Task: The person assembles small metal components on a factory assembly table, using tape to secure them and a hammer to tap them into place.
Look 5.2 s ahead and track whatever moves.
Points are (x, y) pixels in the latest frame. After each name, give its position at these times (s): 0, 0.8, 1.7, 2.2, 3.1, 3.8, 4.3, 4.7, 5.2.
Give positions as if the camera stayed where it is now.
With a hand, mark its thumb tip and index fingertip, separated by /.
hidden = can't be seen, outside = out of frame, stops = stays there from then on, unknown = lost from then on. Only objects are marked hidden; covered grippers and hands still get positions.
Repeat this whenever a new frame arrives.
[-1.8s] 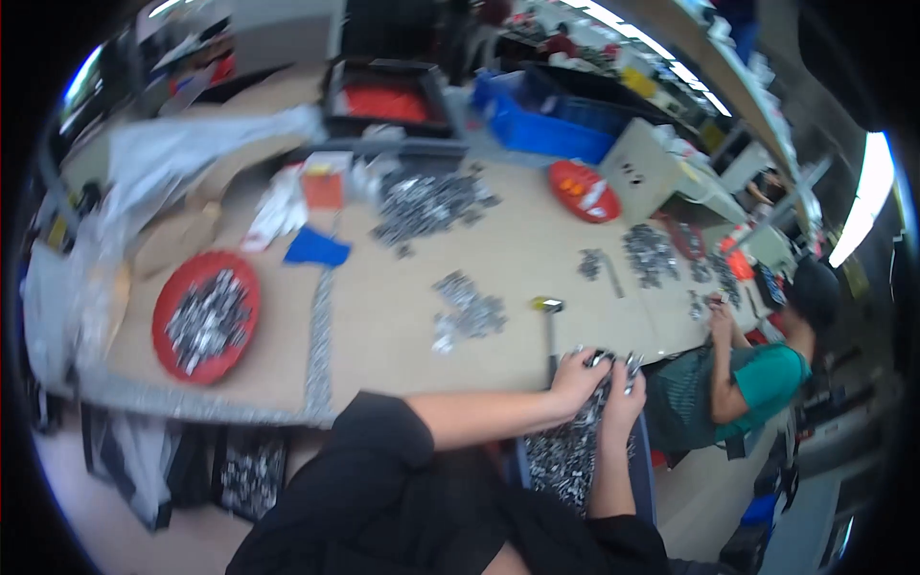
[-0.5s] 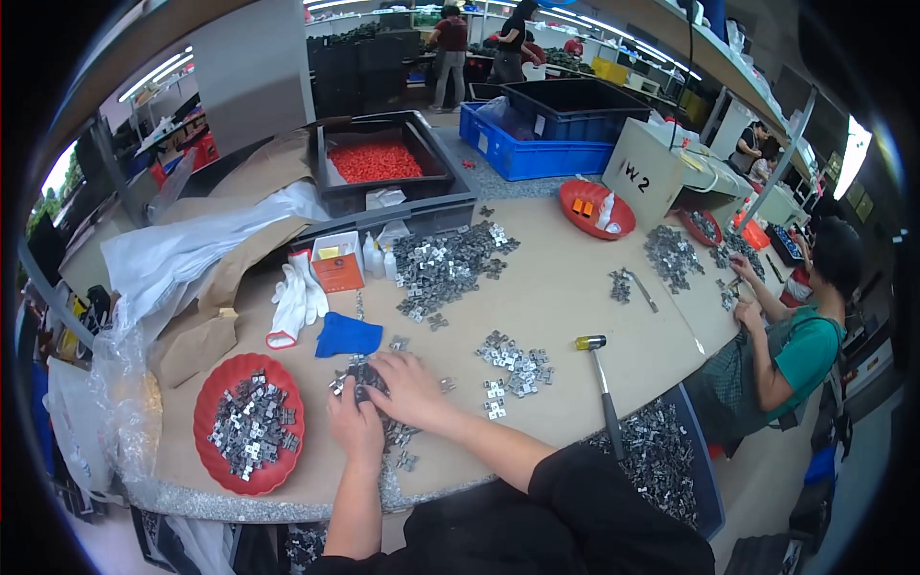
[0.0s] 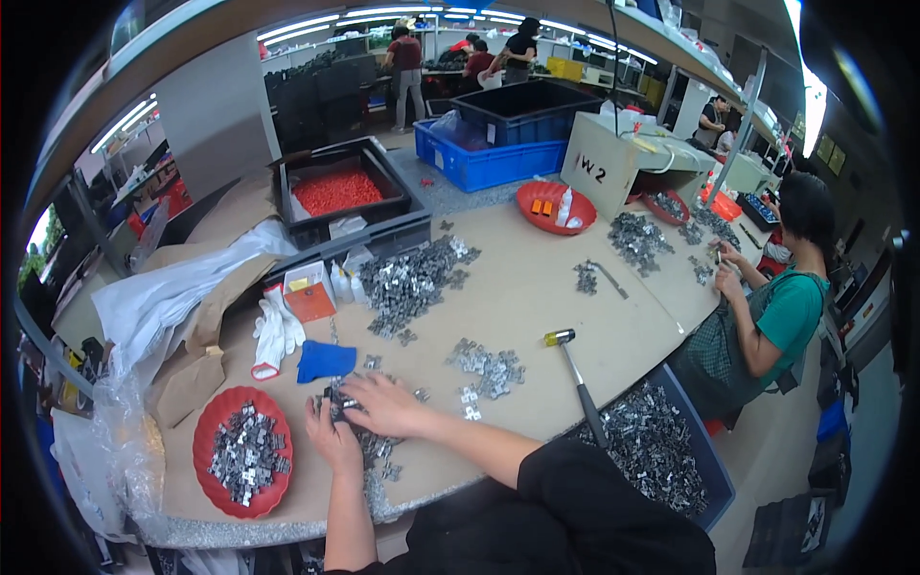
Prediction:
handful of dark metal clips: (354, 411) (375, 405) (379, 411) (360, 399) (366, 407) stops
bunch of gray metal plates: (407, 287) (407, 287) (407, 287) (407, 287) (430, 293) (500, 321) stops
dark metal clip: hidden hidden hidden hidden hidden hidden (418, 434) (460, 437) (471, 425)
left hand: (337, 421)/(326, 398) (340, 408)/(326, 390) (388, 376)/(389, 367) (421, 396)/(425, 378) (420, 308)/(404, 298) (426, 373)/(423, 355) (405, 472)/(395, 455) (460, 446)/(460, 434) (469, 432)/(476, 421)
right hand: (355, 414)/(348, 385) (473, 394)/(465, 374) (489, 371)/(484, 359) (500, 371)/(511, 340) (432, 286)/(431, 279) (518, 358)/(510, 347) (431, 439)/(432, 424) (470, 444)/(472, 428) (509, 411)/(508, 398)

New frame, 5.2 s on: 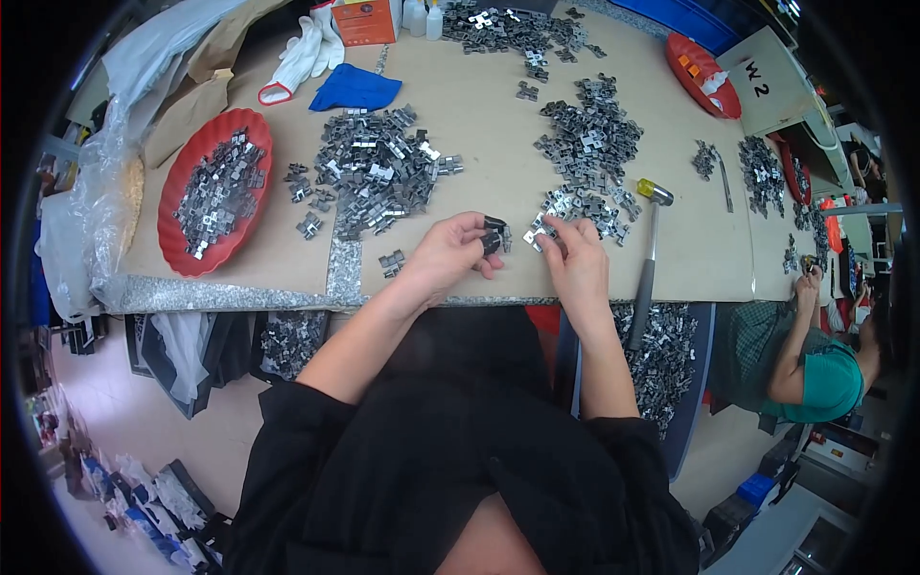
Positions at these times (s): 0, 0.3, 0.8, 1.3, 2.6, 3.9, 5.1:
dark metal clip: (497, 237) (496, 241) (495, 245) (493, 247) (478, 256) (506, 238) (716, 242)
shiny notched metal plate: (540, 230) (540, 240) (514, 243) (510, 246) (482, 243) (512, 232) (725, 244)
left hand: (491, 244)/(504, 235) (490, 248)/(503, 239) (497, 242)/(506, 241) (493, 245)/(504, 245) (474, 263)/(479, 266) (494, 268)/(487, 238) (706, 253)/(710, 233)
right hand: (549, 242)/(554, 227) (548, 245)/(554, 233) (526, 247)/(524, 228) (518, 250)/(522, 241) (499, 247)/(489, 249) (553, 245)/(556, 249) (732, 262)/(737, 263)

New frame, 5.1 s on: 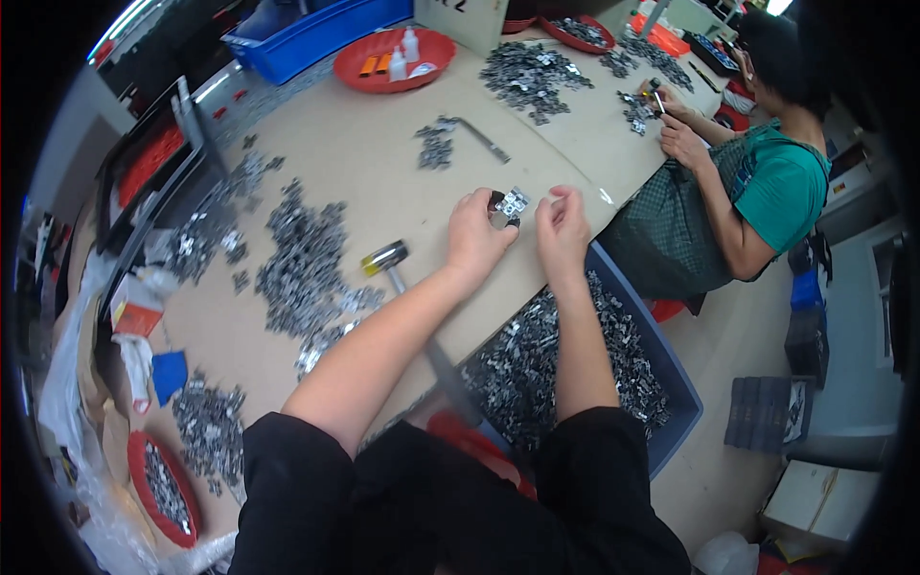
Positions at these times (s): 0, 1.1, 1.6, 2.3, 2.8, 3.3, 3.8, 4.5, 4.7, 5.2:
dark metal clip: (509, 207) (522, 189) (514, 193) (515, 192) (521, 192) (513, 193) (508, 189) (340, 278) (302, 387) (306, 411)
shiny notched metal plate: (515, 203) (526, 185) (519, 189) (520, 189) (525, 189) (517, 190) (514, 185) (345, 272) (306, 382) (307, 407)
yellow-tipped hammer with black grip: (423, 325) (423, 325) (423, 325) (423, 325) (423, 325) (423, 325) (423, 325) (423, 325) (421, 322) (409, 338)
left hand: (508, 229)/(495, 206) (519, 217)/(509, 194) (513, 219)/(504, 197) (513, 220)/(503, 197) (519, 216)/(508, 193) (516, 217)/(503, 199) (514, 208)/(503, 192) (342, 319)/(329, 287) (312, 414)/(294, 387) (317, 434)/(290, 412)
right hand: (546, 206)/(554, 199) (536, 219)/(537, 197) (528, 226)/(529, 197) (528, 224)/(528, 200) (533, 221)/(534, 200) (533, 220)/(535, 199) (540, 211)/(545, 198) (529, 224)/(539, 212) (445, 361)/(472, 316) (460, 373)/(458, 358)

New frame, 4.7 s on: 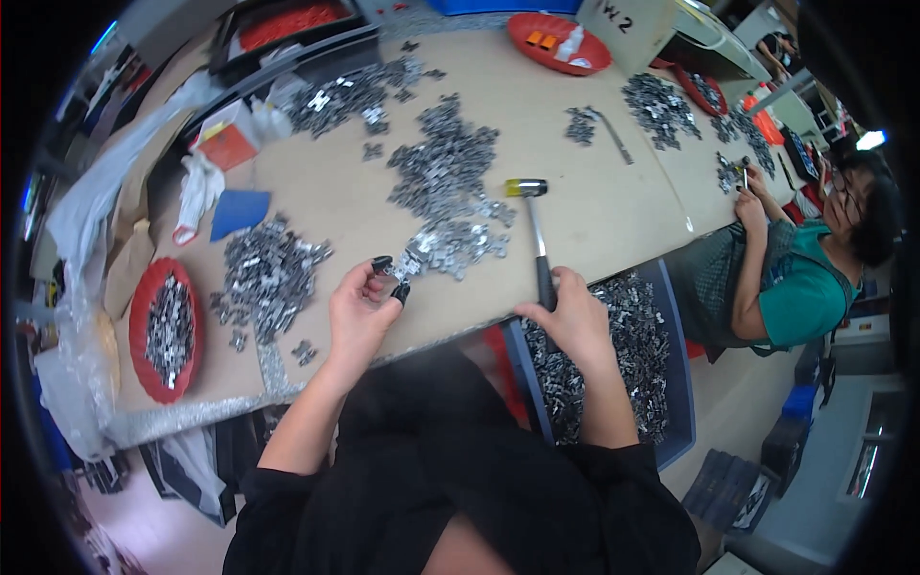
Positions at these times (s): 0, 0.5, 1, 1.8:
dark metal clip: (402, 269) (390, 296) stops
shiny notched metal plate: (408, 266) (394, 291) stops
yellow-tipped hammer with black grip: (542, 254) (544, 257) (437, 335) (488, 290)
left hand: (400, 298)/(392, 267) (387, 323)/(372, 291) stops
right hand: (538, 299)/(571, 272) (559, 308)/(557, 298) (493, 381)/(496, 355) (524, 347)/(531, 327)

